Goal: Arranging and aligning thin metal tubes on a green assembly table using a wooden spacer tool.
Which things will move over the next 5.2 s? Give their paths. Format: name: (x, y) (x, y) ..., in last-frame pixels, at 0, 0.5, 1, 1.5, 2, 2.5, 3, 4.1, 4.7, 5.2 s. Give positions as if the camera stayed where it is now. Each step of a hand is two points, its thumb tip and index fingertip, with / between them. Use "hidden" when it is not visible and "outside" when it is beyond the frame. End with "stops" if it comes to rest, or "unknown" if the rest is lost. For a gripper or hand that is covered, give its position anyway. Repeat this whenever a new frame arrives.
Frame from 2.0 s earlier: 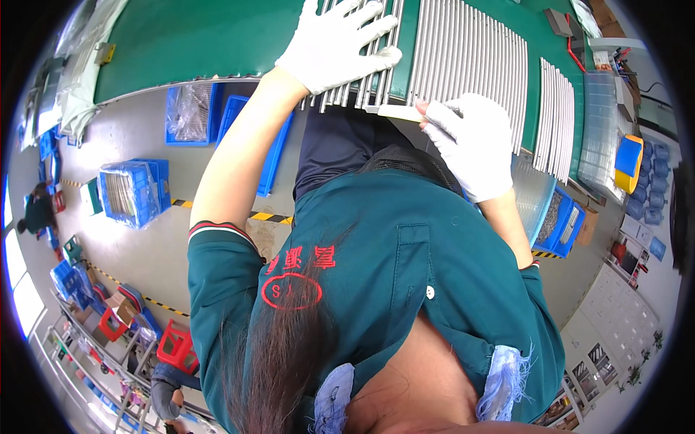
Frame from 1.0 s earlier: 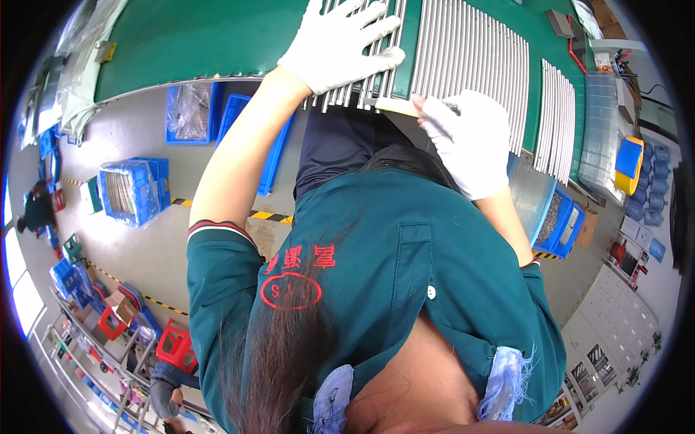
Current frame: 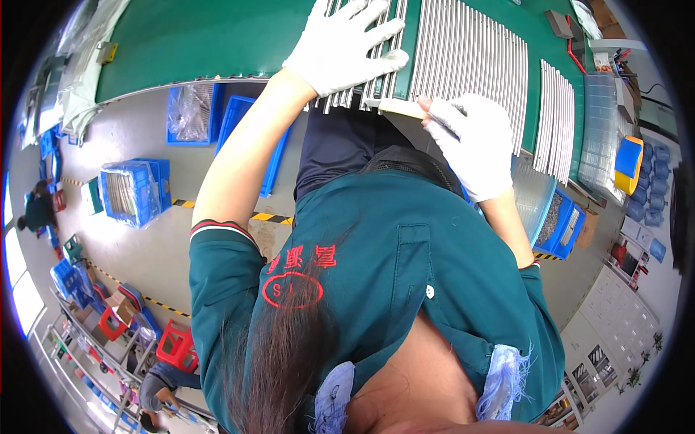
cream-colored flat blade tool: (400, 106) (401, 120) (397, 117) (387, 111) (392, 115) (397, 114) (388, 110) stops
bunch of thin metal tubes: (362, 54) (368, 55) (352, 55) stops
left hand: (401, 60)/(391, 19) (400, 55)/(401, 23) (380, 52)/(377, 15) (376, 53)/(370, 16) (388, 53)/(386, 20) (378, 49)/(384, 20) (376, 51)/(377, 19) (383, 53)/(379, 19) stops
right hand: (426, 124)/(423, 106) (426, 137)/(423, 117) (421, 136)/(419, 114) (413, 127)/(407, 108) (417, 129)/(413, 110) (425, 132)/(419, 114) (416, 130)/(409, 111) (410, 129)/(407, 111) (408, 129)/(409, 113) (409, 125)/(405, 108)

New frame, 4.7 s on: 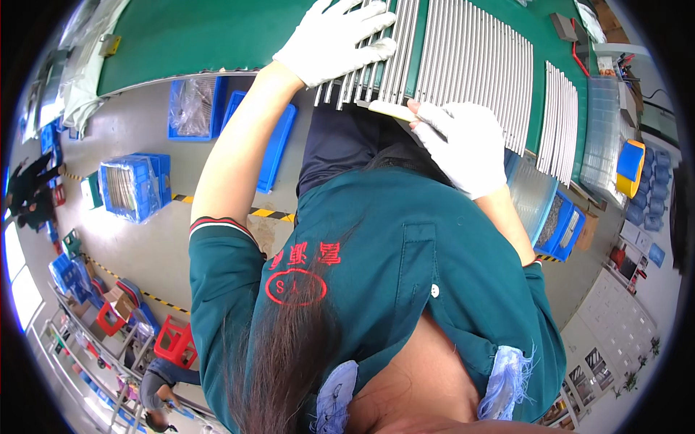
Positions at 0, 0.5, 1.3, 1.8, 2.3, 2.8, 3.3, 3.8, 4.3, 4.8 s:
left hand: (385, 51)/(383, 16) (387, 51)/(382, 16) (389, 50)/(383, 14) (384, 47)/(378, 15) (366, 46)/(362, 11) (366, 47)/(364, 12) (376, 45)/(368, 9) (368, 42)/(377, 13) (370, 48)/(372, 16) (374, 49)/(376, 15)
right hand: (412, 127)/(413, 111) (414, 123)/(410, 105) (414, 134)/(413, 116) (415, 139)/(414, 117) (405, 132)/(404, 110) (407, 117)/(404, 100) (406, 123)/(401, 101) (409, 129)/(405, 108) stops

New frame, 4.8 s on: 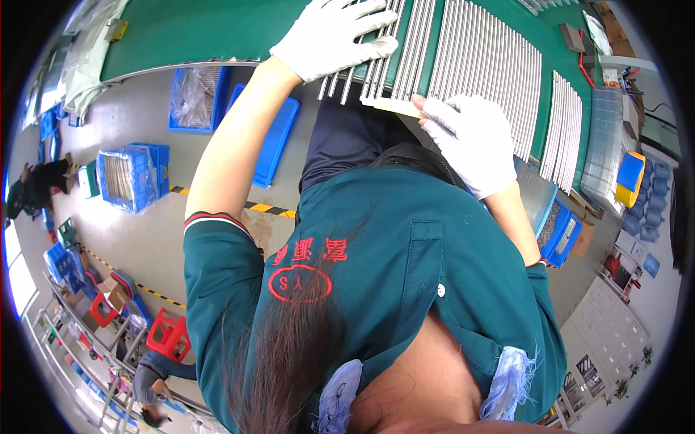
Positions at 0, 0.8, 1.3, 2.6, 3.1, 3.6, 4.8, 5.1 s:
cream-colored flat blade tool: (395, 106) (394, 108) (396, 93) (375, 110) (373, 107) (374, 107) (382, 112) (386, 97)
left hand: (384, 48)/(388, 15) (379, 49)/(385, 19) (381, 48)/(381, 14) (365, 31)/(374, 7) (365, 33)/(373, 9) (363, 36)/(373, 10) (370, 39)/(379, 10) (371, 46)/(380, 17)
right hand: (421, 124)/(418, 105) (418, 127)/(416, 109) (419, 115)/(417, 95) (402, 129)/(398, 106) (398, 121)/(397, 105) (399, 123)/(395, 106) (408, 128)/(404, 109) (409, 117)/(407, 100)

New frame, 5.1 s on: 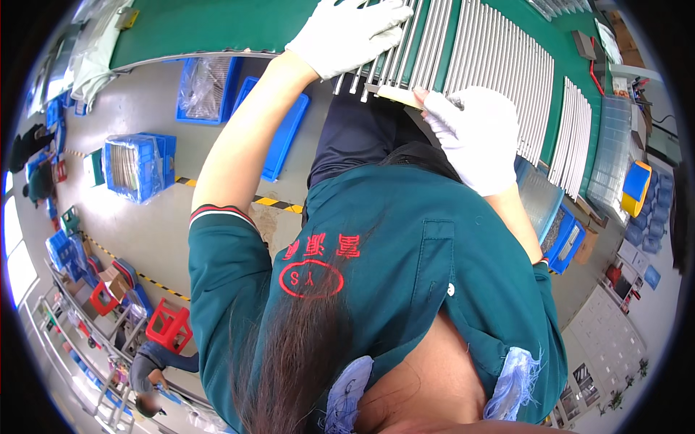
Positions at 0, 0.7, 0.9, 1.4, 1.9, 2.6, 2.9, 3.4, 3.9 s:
cream-colored flat blade tool: (400, 95) (388, 102) (388, 101) (392, 109) (392, 98) (377, 100) stops
left hand: (385, 43)/(396, 15) (394, 34)/(390, 3) (395, 33)/(390, 3) (416, 43)/(403, 5) (417, 42)/(405, 4) (399, 43)/(400, 5) (408, 40)/(396, 3) stops
right hand: (422, 116)/(421, 100) (414, 125)/(410, 105) (412, 122)/(411, 100) (418, 127)/(416, 108) (419, 116)/(416, 96) (409, 121)/(398, 100) (401, 113)/(395, 92) (399, 118)/(396, 96) (398, 124)/(393, 101)

